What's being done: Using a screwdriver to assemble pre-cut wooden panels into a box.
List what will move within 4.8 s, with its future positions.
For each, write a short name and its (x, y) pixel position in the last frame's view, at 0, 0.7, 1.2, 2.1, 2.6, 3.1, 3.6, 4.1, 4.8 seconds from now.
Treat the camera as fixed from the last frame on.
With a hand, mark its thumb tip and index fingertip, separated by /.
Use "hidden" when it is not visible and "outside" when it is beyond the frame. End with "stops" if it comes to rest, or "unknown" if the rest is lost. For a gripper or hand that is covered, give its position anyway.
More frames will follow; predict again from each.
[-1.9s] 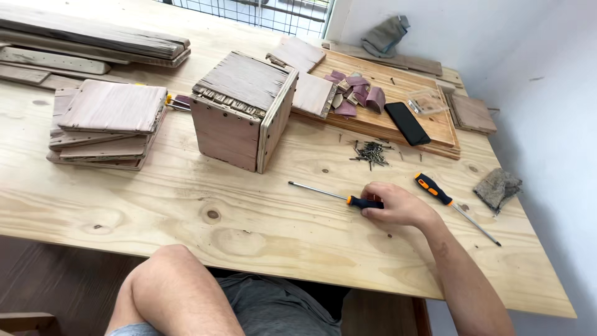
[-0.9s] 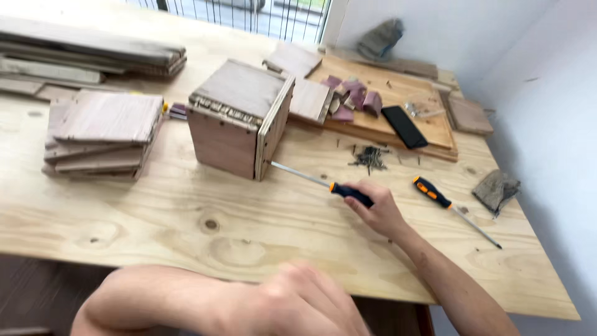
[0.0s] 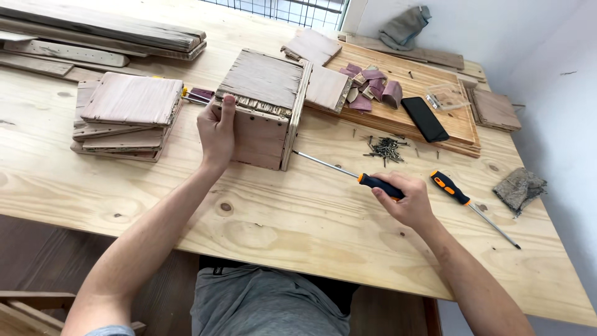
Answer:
black and orange screwdriver: (361, 178) (360, 177) (359, 174) (363, 165) (363, 167) (363, 168) (363, 167) (366, 165) (364, 170)
left hand: (229, 96)/(224, 124) (229, 99)/(225, 119) (235, 99)/(219, 96) (296, 149)/(285, 110) (293, 147)/(284, 112) (293, 147)/(284, 113) (291, 147)/(284, 113) (291, 144)/(283, 114) (290, 142)/(282, 113)
right hand: (374, 187)/(371, 176) (376, 184)/(370, 178) (377, 178)/(374, 161) (397, 165)/(394, 160) (396, 177)/(401, 163) (399, 169)/(402, 162) (404, 163)/(399, 159) (399, 178)/(407, 156) (399, 164)/(398, 152)

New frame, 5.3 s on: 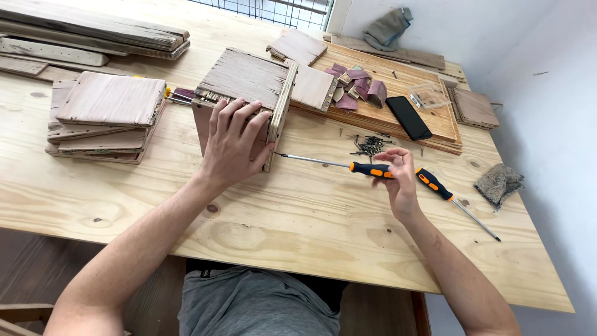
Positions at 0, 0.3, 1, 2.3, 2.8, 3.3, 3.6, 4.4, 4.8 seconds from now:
black and orange screwdriver: (352, 167) (352, 167) (351, 166) (349, 197) (350, 200) (351, 173) (356, 159) (349, 157) (348, 153)
left hand: (273, 144)/(268, 113) (273, 144)/(268, 113) (271, 144)/(268, 111) (283, 185)/(292, 175) (344, 156)/(354, 155) (307, 162)/(330, 150) (276, 145)/(281, 120) (280, 138)/(278, 135) (276, 139)/(278, 107)
right hand: (387, 172)/(393, 153) (387, 165)/(388, 154) (369, 175)/(384, 142) (365, 212)/(366, 200) (361, 213)/(364, 200) (368, 180)/(363, 167) (377, 160)/(377, 149) (371, 160)/(369, 148) (384, 154)/(385, 143)

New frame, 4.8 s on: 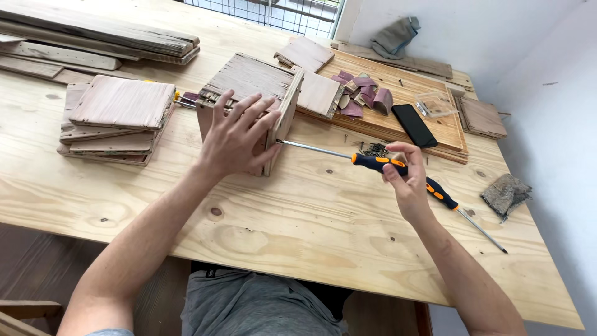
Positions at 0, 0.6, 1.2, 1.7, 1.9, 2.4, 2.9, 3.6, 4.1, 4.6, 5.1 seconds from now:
plywood box: (249, 111) (248, 111) (247, 111) (247, 110) (248, 110) (249, 111) (251, 111) (251, 111) (252, 114) (259, 118) (262, 116)
black and orange screwdriver: (354, 159) (356, 157) (358, 159) (357, 160) (356, 164) (355, 165) (343, 190) (336, 204) (329, 207) (329, 206) (354, 181)
left hand: (283, 143)/(286, 113) (280, 147)/(281, 113) (278, 145)/(281, 112) (279, 146)/(281, 111) (278, 146)/(281, 112) (279, 145)/(286, 124) (295, 144)/(297, 143) (357, 173)/(357, 163) (213, 90)/(211, 95) (264, 145)/(242, 106) (267, 143)/(230, 109)
right hand: (391, 161)/(391, 150) (383, 169)/(398, 155) (385, 179)/(398, 156) (387, 178)/(407, 149) (399, 165)/(396, 150) (385, 168)/(401, 143) (368, 187)/(364, 174) (346, 219)/(343, 205) (342, 222)/(336, 206) (342, 219)/(337, 204) (367, 193)/(367, 178)

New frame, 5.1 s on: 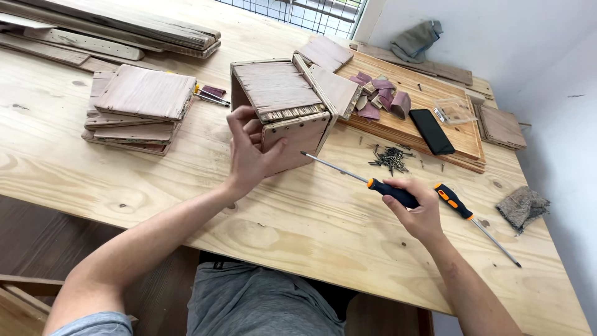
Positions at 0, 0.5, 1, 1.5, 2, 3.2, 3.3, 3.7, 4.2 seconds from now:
black and orange screwdriver: (370, 184) (370, 191) (356, 199) (350, 207) (348, 207) (341, 207) (341, 207) (341, 207) (344, 201)
small dark screw: hidden hidden hidden hidden hidden hidden (316, 157) (368, 164) hidden
left hand: (287, 141)/(253, 105) (305, 149)/(286, 149) (302, 134)/(305, 127) (303, 130)/(297, 132) (310, 141)/(305, 140) (303, 144)/(308, 137) (300, 141)/(308, 137) (299, 150)/(307, 132) (305, 154)/(307, 127)
right hand: (383, 197)/(384, 182) (390, 200)/(392, 186) (376, 205)/(373, 192) (368, 217)/(361, 205) (363, 219)/(359, 205) (309, 150)/(315, 151) (320, 158)/(326, 157) (369, 170)/(382, 173) (363, 218)/(358, 201)

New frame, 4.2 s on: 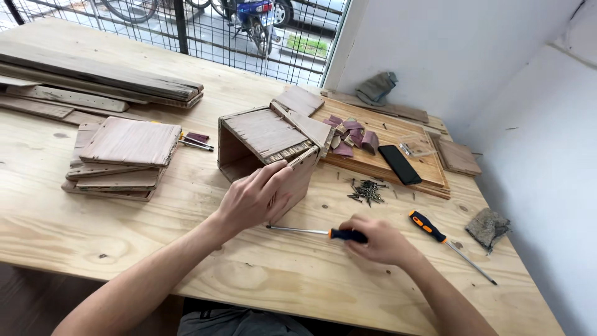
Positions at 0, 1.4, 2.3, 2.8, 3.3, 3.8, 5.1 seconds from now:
plywood box: (271, 157) (277, 156) (278, 153) (277, 156) (273, 163) (266, 166) (254, 159)
black and orange screwdriver: (330, 233) (336, 239) (342, 223) (364, 209) (368, 206) (354, 230) (356, 236)
left hand: (291, 191)/(292, 167) (288, 166)/(292, 165) (292, 174)/(289, 162) (275, 158)/(265, 143) (266, 157)/(269, 152) (277, 142)/(259, 104) (251, 166)/(203, 124)
right hand: (348, 249)/(342, 233) (349, 249)/(343, 236) (354, 235)/(355, 219) (377, 220)/(390, 215) (384, 212)/(393, 206) (369, 231)/(369, 221) (286, 207)/(300, 173)

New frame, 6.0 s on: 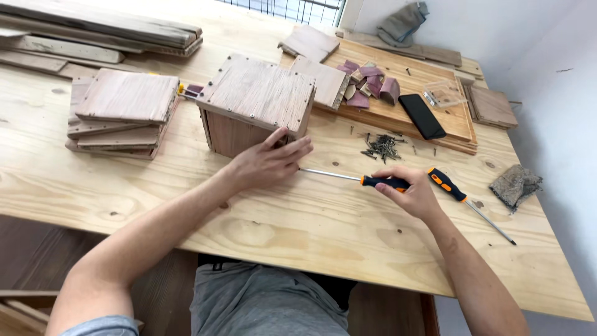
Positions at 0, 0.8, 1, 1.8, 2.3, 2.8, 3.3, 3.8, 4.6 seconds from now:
black and orange screwdriver: (363, 180) (358, 182) (356, 185) (354, 189) (350, 195) (348, 197) (351, 193) (351, 195) (353, 189)
left hand: (293, 167)/(291, 163) (284, 169)/(302, 146) (287, 169)/(302, 148) (287, 170)/(303, 148) (287, 159)/(294, 121) (288, 156)/(293, 120) (287, 155)/(292, 119) (285, 156)/(287, 115) (293, 151)/(294, 118)
right hand: (375, 187)/(373, 175) (372, 184)/(369, 177) (375, 182)/(366, 185) (363, 197)/(360, 178) (363, 197)/(355, 203) (361, 197)/(352, 214) (361, 196)/(355, 208) (362, 199)/(361, 210) (361, 197)/(357, 182)

